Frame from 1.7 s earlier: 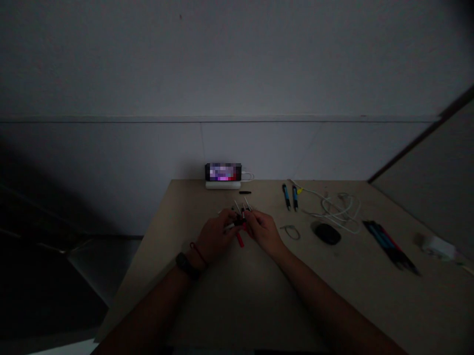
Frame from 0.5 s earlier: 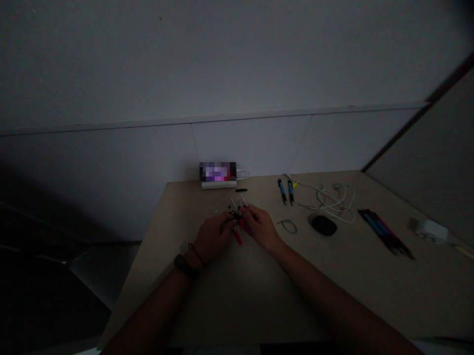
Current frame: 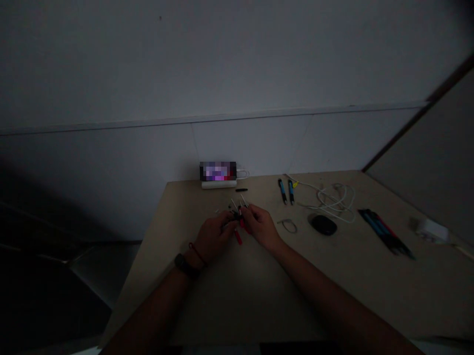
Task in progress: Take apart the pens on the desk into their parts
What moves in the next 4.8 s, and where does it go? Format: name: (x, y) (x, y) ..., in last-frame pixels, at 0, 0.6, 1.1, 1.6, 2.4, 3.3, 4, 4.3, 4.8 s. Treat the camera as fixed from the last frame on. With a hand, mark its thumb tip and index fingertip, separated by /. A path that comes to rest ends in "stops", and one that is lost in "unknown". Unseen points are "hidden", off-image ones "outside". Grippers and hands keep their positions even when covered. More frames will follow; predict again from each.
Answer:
left hand: (237, 223)/(236, 225) (238, 225)/(233, 222) (232, 218)/(233, 220) (233, 219)/(234, 221) (237, 225)/(234, 222) (236, 222)/(239, 229) (238, 219)/(236, 235) (237, 218)/(238, 232) (239, 218)/(239, 230)
right hand: (241, 208)/(246, 223) (241, 208)/(246, 222) (241, 211)/(241, 213) (240, 211)/(240, 216) (240, 210)/(246, 226) (240, 209)/(247, 229) (242, 212)/(246, 229) (243, 213)/(245, 225) (241, 212)/(248, 224)

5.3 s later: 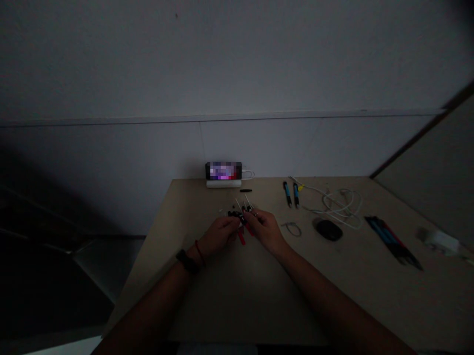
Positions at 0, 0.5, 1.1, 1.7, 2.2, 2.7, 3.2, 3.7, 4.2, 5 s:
left hand: (241, 219)/(236, 236) (246, 225)/(240, 222) (243, 224)/(241, 225) (239, 220)/(240, 232) (243, 226)/(240, 225) (242, 223)/(240, 234) (242, 224)/(243, 223) (239, 219)/(238, 233) (239, 221)/(242, 224) (238, 222)/(240, 226)
right hand: (244, 213)/(250, 228) (246, 211)/(251, 225) (244, 213)/(247, 224) (243, 213)/(246, 225) (243, 214)/(247, 224) (244, 213)/(249, 225) (244, 213)/(248, 221) (243, 215)/(244, 219) (242, 214)/(240, 210) (248, 210)/(248, 207)

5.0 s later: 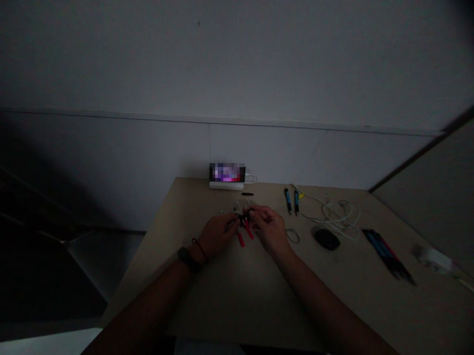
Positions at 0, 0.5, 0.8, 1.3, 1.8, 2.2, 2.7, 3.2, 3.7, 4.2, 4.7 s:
left hand: (239, 223)/(240, 228) (241, 224)/(240, 229) (242, 225)/(238, 234) (243, 226)/(234, 237) (241, 224)/(233, 236) (241, 223)/(233, 235) (241, 224)/(235, 236) (241, 226)/(235, 237) (240, 223)/(234, 235) (240, 223)/(237, 233) (242, 224)/(238, 234)
right hand: (250, 213)/(250, 210) (249, 213)/(253, 213) (253, 210)/(257, 210) (250, 212)/(254, 212) (259, 207)/(260, 208) (248, 213)/(247, 211) (242, 218)/(240, 220) (248, 213)/(248, 220) (246, 214)/(245, 214) (251, 211)/(246, 221) (244, 216)/(242, 219)

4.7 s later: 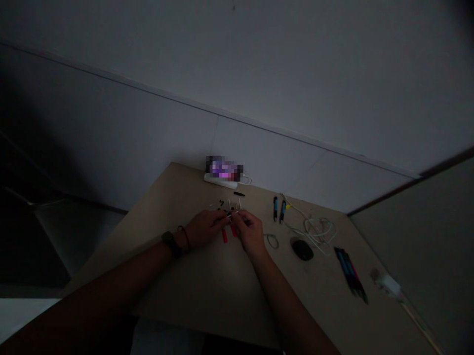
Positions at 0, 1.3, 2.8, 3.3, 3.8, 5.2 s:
white pen with black grip: (225, 218) (210, 220) (235, 213) (236, 214) (240, 208) (233, 214)
left hand: (229, 221)/(223, 229) (214, 195)/(211, 214) (229, 211)/(227, 221) (210, 213)/(214, 208) (205, 209)/(208, 203) (214, 205)/(219, 204)
right hand: (233, 213)/(231, 216) (221, 231)/(217, 224) (250, 208)/(256, 207) (247, 208)/(249, 206) (244, 209)/(243, 206) (236, 213)/(229, 213)

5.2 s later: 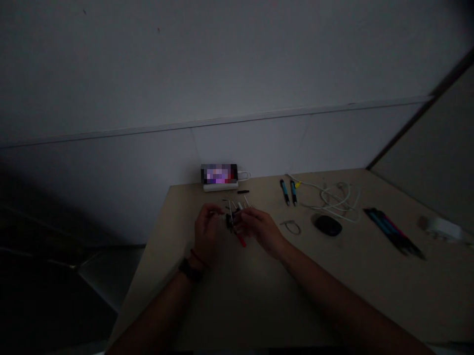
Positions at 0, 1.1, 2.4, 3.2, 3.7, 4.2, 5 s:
blue and black pen: (284, 192) (284, 192) (285, 190) (275, 190) (260, 192) stops
left hand: (217, 215)/(221, 213) (221, 215)/(224, 208) (224, 215)/(227, 214) (225, 216)/(228, 215) stops
right hand: (241, 215)/(235, 217) (243, 217)/(233, 218) (262, 208)/(268, 200) (260, 205)/(263, 198) (254, 209)/(255, 201) (256, 206)/(257, 204) (264, 202)/(261, 196)

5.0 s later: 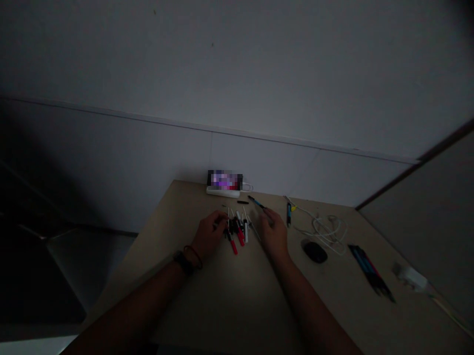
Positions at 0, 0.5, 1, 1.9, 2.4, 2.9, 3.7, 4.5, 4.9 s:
blue and black pen: (260, 205) (267, 202) (235, 212) (232, 224) (234, 231) (233, 232) (235, 232) (234, 230) (231, 227)
left hand: (225, 223)/(229, 222) (226, 221)/(228, 220) (229, 222)/(226, 214) (230, 228)/(235, 223) (239, 235)/(242, 231) (238, 235)/(237, 232) (237, 234)/(239, 234) (238, 234)/(235, 234) (236, 229)/(234, 233)
right hand: (262, 216)/(260, 210) (281, 211)/(281, 203) (261, 215)/(256, 211) (246, 224)/(237, 225) (243, 223)/(246, 242) (245, 221)/(248, 241) (245, 223)/(248, 241) (246, 222)/(247, 237) (244, 222)/(245, 234)

